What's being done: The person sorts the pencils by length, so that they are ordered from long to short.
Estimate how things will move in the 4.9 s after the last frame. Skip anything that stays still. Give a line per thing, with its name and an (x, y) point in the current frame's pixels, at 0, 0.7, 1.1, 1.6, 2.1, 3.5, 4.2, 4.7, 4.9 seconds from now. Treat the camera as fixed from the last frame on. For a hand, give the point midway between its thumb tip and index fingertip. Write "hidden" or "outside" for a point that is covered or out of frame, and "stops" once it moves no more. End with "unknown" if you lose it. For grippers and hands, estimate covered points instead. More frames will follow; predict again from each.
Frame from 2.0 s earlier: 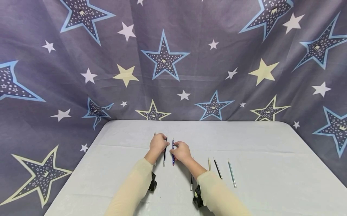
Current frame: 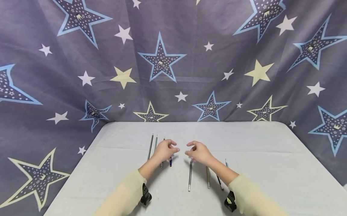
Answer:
black striped pencil: (190, 175) (190, 175) (190, 175) (190, 175) (191, 175) (186, 174) (185, 172) stops
black pencil: (220, 182) (220, 182) (220, 182) (220, 182) (217, 172) (217, 173) (215, 170) (210, 167) (208, 168)
left hand: (174, 147) (181, 153) (184, 160) (187, 165) (188, 168) (185, 167) (184, 164) (183, 160) (183, 160)
right hand: (183, 148) (195, 154) (203, 157) (208, 162) (209, 165) (210, 166) (209, 164) (204, 160) (203, 159)

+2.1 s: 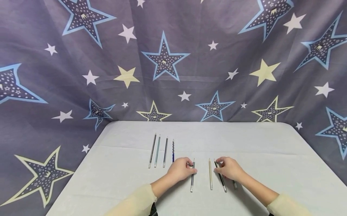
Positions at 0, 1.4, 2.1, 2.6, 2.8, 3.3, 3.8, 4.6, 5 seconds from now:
black striped pencil: (193, 176) (189, 174) (187, 173) (188, 171) (188, 170) (189, 170) (189, 170) (184, 158) (181, 154)
black pencil: (220, 176) (220, 177) (218, 175) (213, 172) (211, 172) (204, 173) (201, 171) stops
left hand: (191, 168) (188, 167) (186, 164) (186, 161) (186, 160) (187, 160) (187, 160) (182, 149) (178, 145)
right hand: (212, 165) (213, 167) (212, 164) (207, 161) (206, 160) (201, 160) (198, 160) stops

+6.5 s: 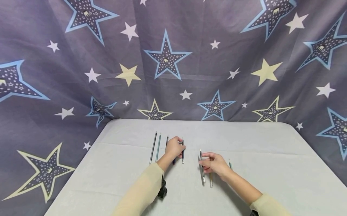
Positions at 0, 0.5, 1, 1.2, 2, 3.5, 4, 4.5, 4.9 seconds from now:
black pencil: (202, 166) (199, 162) (196, 158) (196, 156) (195, 152) (192, 150) stops
right hand: (196, 158) (194, 155) (193, 151) (193, 150) (191, 145) (187, 144) stops

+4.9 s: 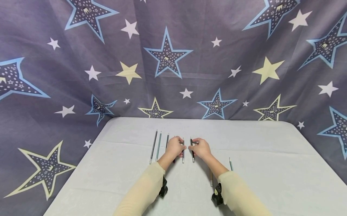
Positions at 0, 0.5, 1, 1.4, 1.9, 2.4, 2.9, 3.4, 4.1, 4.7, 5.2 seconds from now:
yellow pencil: (211, 177) (211, 177) (211, 177) (211, 177) (211, 177) (211, 177) (211, 177) (212, 172) (209, 172) (208, 172) (205, 169)
green pencil: (231, 164) (231, 164) (231, 164) (231, 164) (231, 164) (231, 164) (231, 164) (233, 173) (236, 173) (233, 171) (229, 169)
left hand: (181, 144) (181, 144) (181, 145) (181, 144) (187, 144) (198, 153) (205, 162) (208, 166) (206, 166) (206, 164) (203, 161)
right hand: (187, 143) (188, 144) (187, 144) (188, 142) (197, 141) (211, 147) (224, 156) (226, 161) (226, 164) (225, 164) (221, 162)

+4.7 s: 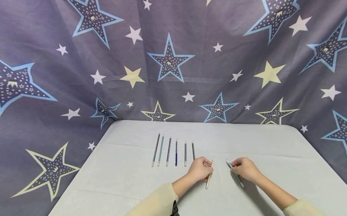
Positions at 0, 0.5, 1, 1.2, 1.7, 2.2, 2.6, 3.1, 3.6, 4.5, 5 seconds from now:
yellow pencil: (210, 173) (207, 171) (205, 171) (205, 171) (204, 170) (204, 169) (206, 166) (206, 160) (204, 154) stops
green pencil: (235, 173) (231, 169) (224, 167) (222, 168) (218, 170) (219, 168) (220, 169) (221, 170) (221, 170) (216, 169) (215, 167)
left hand: (208, 167) (205, 163) (202, 163) (202, 163) (201, 162) (202, 161) (203, 158) (202, 153) (201, 147) stops
right hand: (227, 167) (223, 165) (217, 163) (215, 162) stops

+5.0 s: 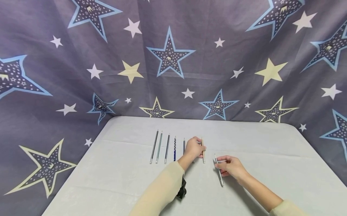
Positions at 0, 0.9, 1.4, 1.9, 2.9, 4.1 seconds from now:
green pencil: (219, 170) (220, 162) (218, 156) (213, 152) stops
right hand: (212, 162) (213, 153) (212, 148) (208, 144) stops

